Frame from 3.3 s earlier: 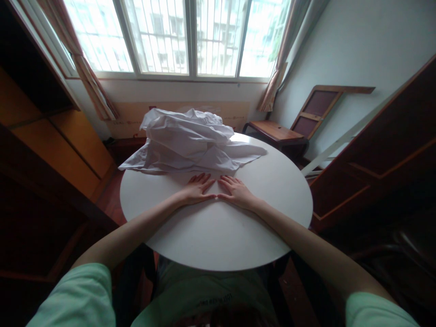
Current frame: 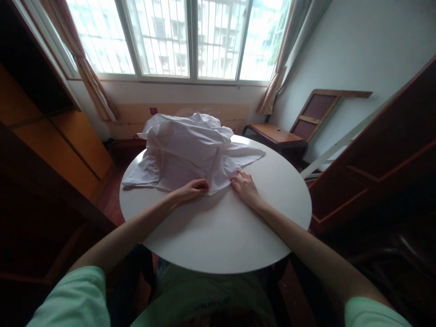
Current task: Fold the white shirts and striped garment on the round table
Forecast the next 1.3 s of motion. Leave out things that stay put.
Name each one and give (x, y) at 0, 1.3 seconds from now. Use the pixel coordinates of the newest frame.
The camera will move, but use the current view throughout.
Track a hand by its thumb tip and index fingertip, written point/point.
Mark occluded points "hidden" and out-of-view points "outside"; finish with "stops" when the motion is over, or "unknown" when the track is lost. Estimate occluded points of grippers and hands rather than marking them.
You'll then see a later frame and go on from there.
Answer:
left hand: (210, 192)/(207, 191) (171, 123)/(169, 118)

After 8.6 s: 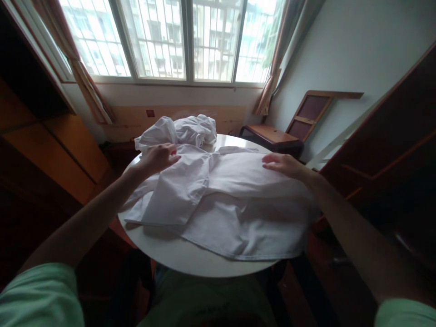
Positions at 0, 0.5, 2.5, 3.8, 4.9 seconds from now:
white button-up shirt: (225, 195) (226, 195) (220, 206) (208, 214) (204, 223)
left hand: (181, 157)/(175, 155) (189, 170)/(184, 161) (259, 196)/(261, 183) (203, 146)/(209, 146) (208, 161)/(205, 162)
right hand: (262, 166)/(261, 162) (218, 228)/(218, 226) (291, 133)/(297, 134) (278, 219)/(274, 223) (245, 197)/(246, 196)

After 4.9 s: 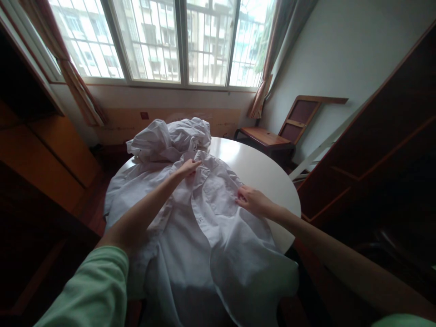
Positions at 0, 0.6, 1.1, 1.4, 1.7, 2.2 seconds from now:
left hand: (202, 163)/(198, 165) (176, 178)/(174, 176) (187, 155)/(190, 160) (194, 168)/(196, 170) (197, 176)/(194, 171) (202, 186)/(201, 184)
right hand: (239, 200)/(239, 198) (259, 201)/(257, 203) (208, 174)/(212, 175) (205, 171)/(207, 169) (210, 170)/(207, 175) (225, 165)/(230, 163)

